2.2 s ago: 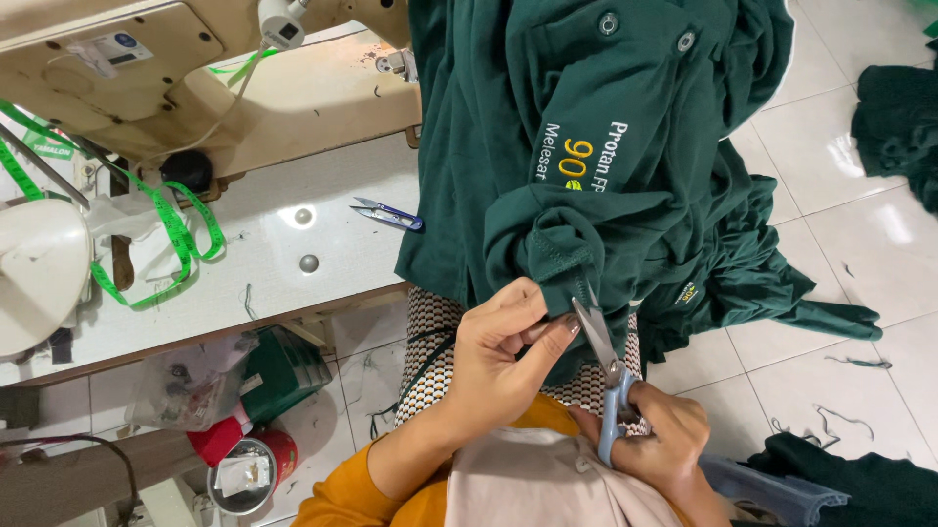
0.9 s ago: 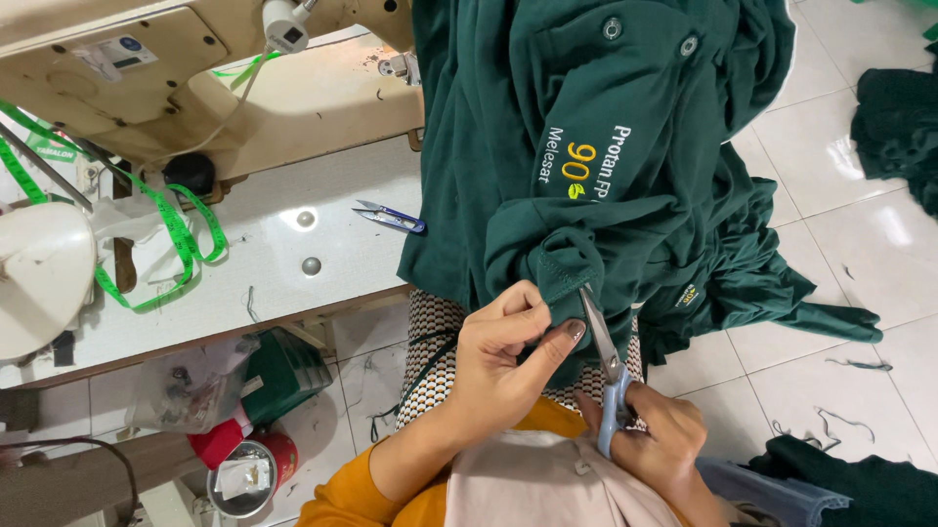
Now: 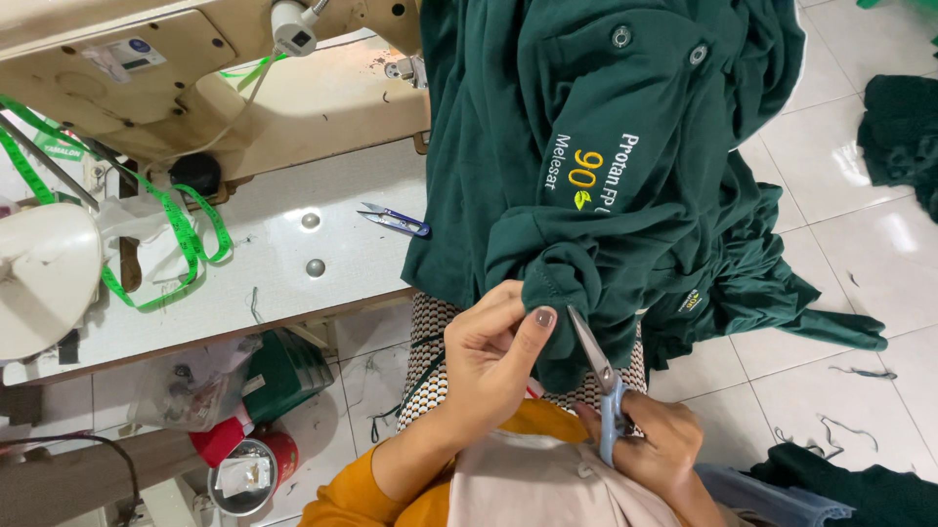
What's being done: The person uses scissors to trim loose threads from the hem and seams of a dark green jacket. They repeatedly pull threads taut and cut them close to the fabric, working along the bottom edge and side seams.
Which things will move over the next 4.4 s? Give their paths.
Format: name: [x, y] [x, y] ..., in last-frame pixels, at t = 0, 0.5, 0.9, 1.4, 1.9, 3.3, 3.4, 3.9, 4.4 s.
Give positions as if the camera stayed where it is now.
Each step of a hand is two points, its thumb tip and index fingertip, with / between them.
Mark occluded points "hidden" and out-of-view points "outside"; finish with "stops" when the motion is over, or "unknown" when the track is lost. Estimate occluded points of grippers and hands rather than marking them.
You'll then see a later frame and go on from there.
large scissors with light blue handles: [607, 378] [607, 403] [621, 440] [589, 382] [591, 428] [642, 399] [690, 320] [697, 242] hidden
dark green embroidered jacket: [591, 161] [586, 160] [579, 158] [581, 161] [575, 161] [582, 162] [584, 153] [590, 157] [637, 171]
left hand: [551, 322]/[565, 316] [499, 315]/[510, 321] [513, 318]/[494, 308] [499, 323]/[496, 315] [454, 337]/[460, 335] [402, 423]/[391, 417] [319, 376]/[342, 386] [571, 501]/[630, 486] [516, 293]/[503, 298]
right hand: [581, 416]/[616, 427] [632, 493]/[620, 465] [680, 502]/[673, 495] [618, 463]/[611, 444] [640, 490]/[623, 474] [699, 480]/[657, 440] [680, 424]/[657, 379] [631, 344]/[648, 299] [565, 470]/[582, 490]

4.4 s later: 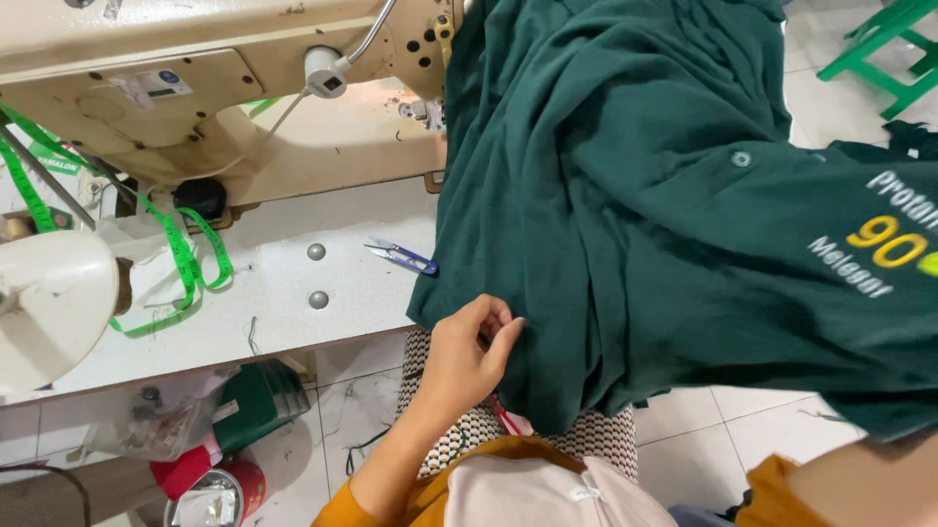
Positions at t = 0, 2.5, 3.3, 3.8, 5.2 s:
large scissors with light blue handles: hidden [815, 9] [731, 98] [788, 300] [725, 215]
dark green embroidered jacket: [630, 212] [618, 156] [621, 177] [612, 176] [609, 215]
left hand: [527, 332]/[514, 336] [512, 296]/[508, 275] [493, 267]/[485, 258] [408, 240]/[412, 244] [484, 358]/[482, 367]
right hand: [553, 507]/outside outside [681, 150]/[707, 131] [729, 391]/[750, 360] [647, 242]/[680, 233]

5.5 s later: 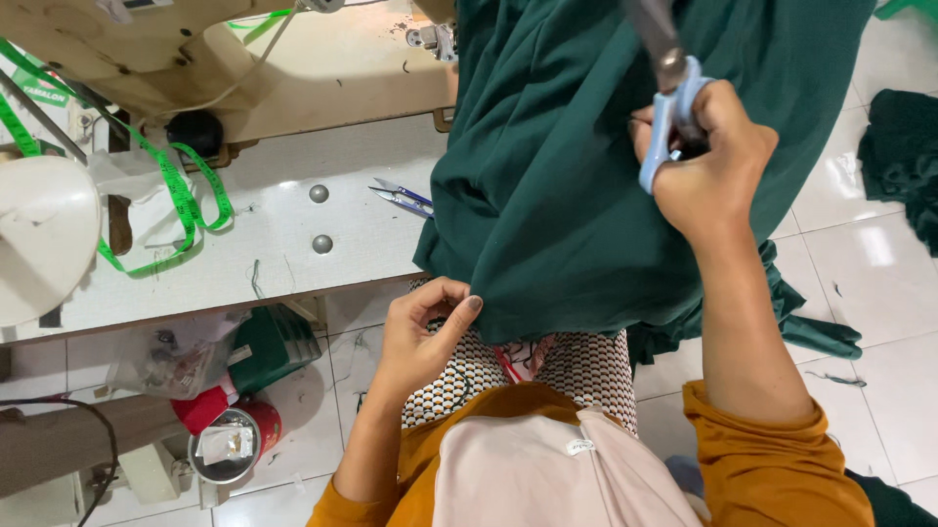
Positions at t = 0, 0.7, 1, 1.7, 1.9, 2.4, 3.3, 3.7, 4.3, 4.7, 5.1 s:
large scissors with light blue handles: [670, 70] [792, 296] [685, 388] [670, 279] [841, 234] [836, 181] [863, 226] [749, 180] [660, 343] [629, 360] [632, 355]
left hand: [476, 307]/[475, 318] [472, 311]/[470, 321] [508, 317]/[505, 323] [514, 317]/[524, 291] [488, 293]/[490, 267] [454, 262]/[468, 271] [542, 251]/[525, 230] [582, 251]/[582, 237] [536, 253]/[548, 258] [551, 266]/[564, 271] [539, 273]/[552, 287]
right hand: [645, 125]/[667, 126] [720, 370]/[737, 356] [645, 439]/[660, 434] [603, 319]/[623, 305] [764, 254]/[791, 249] [756, 231]/[792, 203] [814, 204]/[833, 204] [673, 242]/[697, 242] [677, 416]/[660, 412] [637, 437]/[645, 440] [632, 433]/[646, 436]

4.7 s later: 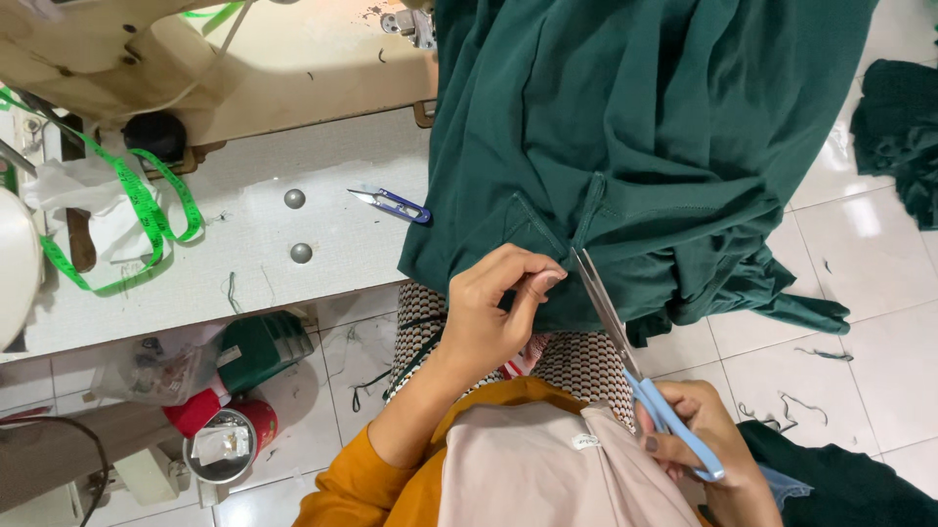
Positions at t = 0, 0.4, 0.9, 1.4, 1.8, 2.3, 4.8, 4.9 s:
large scissors with light blue handles: [629, 363] [632, 356] [705, 350] [587, 329] [565, 325] [560, 318] hidden [926, 1]
left hand: [547, 277]/[561, 283] [534, 285]/[549, 300] [362, 379]/[364, 379] [509, 227]/[501, 212] [492, 223]/[493, 225] [494, 233]/[498, 238] [364, 244]/[365, 269] [367, 294]/[369, 328]
right hand: [639, 444]/[646, 444] [633, 439]/[647, 439] [710, 451]/[694, 436] [599, 415]/[600, 406] [574, 405]/[584, 403] [560, 397]/[579, 395] unknown

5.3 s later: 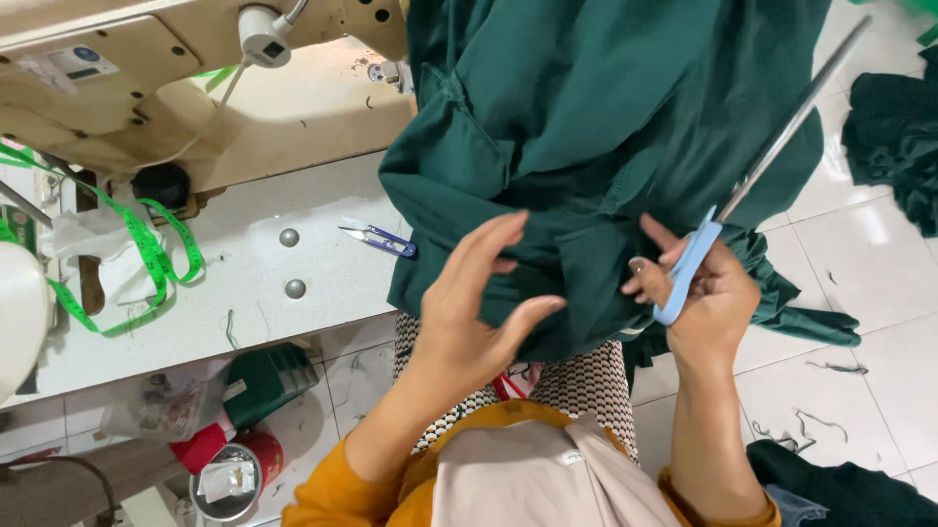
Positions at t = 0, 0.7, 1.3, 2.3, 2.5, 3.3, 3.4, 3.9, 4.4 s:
large scissors with light blue handles: [728, 202] [596, 331] [574, 328] [577, 344] [595, 330] [608, 322] [610, 320] [777, 192] [729, 213]
left hand: [557, 305]/[528, 232] [530, 203]/[529, 191] [517, 221]/[524, 215] [513, 217]/[527, 220] [520, 219]/[526, 214] [552, 214]/[559, 208] [553, 212]/[561, 191] [546, 209]/[554, 212] [531, 224]/[538, 225]
right hand: [638, 270]/[663, 273] [582, 415]/[597, 415] [576, 417]/[586, 418] [616, 443]/[603, 433] [631, 432]/[611, 425] [635, 413]/[615, 417] [638, 411]/[616, 416] [646, 240]/[687, 244] [635, 295]/[662, 291]

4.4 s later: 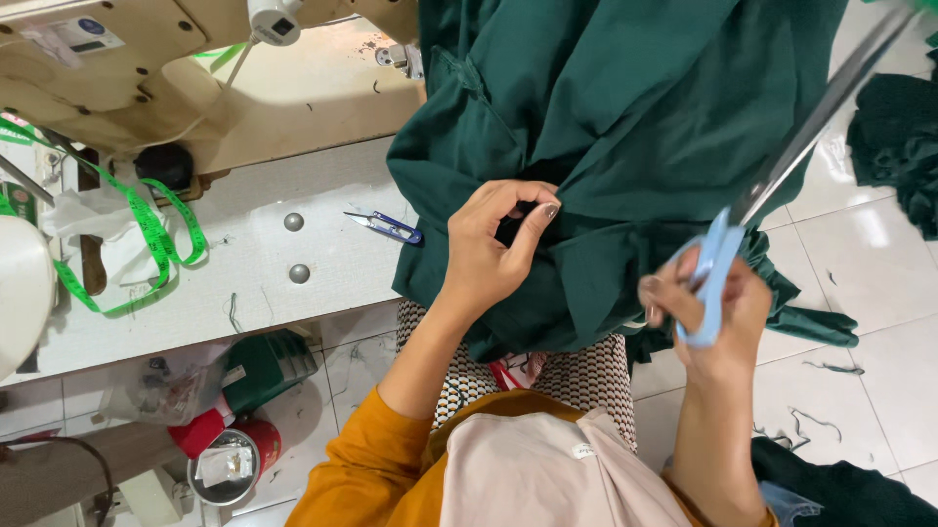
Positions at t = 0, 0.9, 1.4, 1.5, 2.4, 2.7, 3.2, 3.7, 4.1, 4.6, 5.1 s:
large scissors with light blue handles: [747, 208] [605, 325] [600, 323] [604, 327] [594, 320] [595, 318] [622, 318] [720, 340] [729, 348] [692, 339] [681, 343]
left hand: [548, 212]/[554, 213] [552, 222]/[556, 225] [550, 224]/[556, 226] [542, 222]/[546, 212] [538, 214]/[542, 211] [543, 219]/[548, 219] [539, 215]/[548, 216] [698, 214]/[704, 217] [693, 216]/[700, 221] [689, 224]/[700, 235] [677, 235]/[686, 249]
right hand: [648, 288]/[675, 285] [617, 417]/[617, 415] [605, 413]/[612, 412] [606, 416]/[614, 416] [600, 409]/[606, 408] [597, 404]/[604, 409] [619, 416]/[618, 414] [723, 447]/[697, 440] [730, 441]/[705, 441] [707, 431]/[687, 437] [678, 435]/[665, 434]

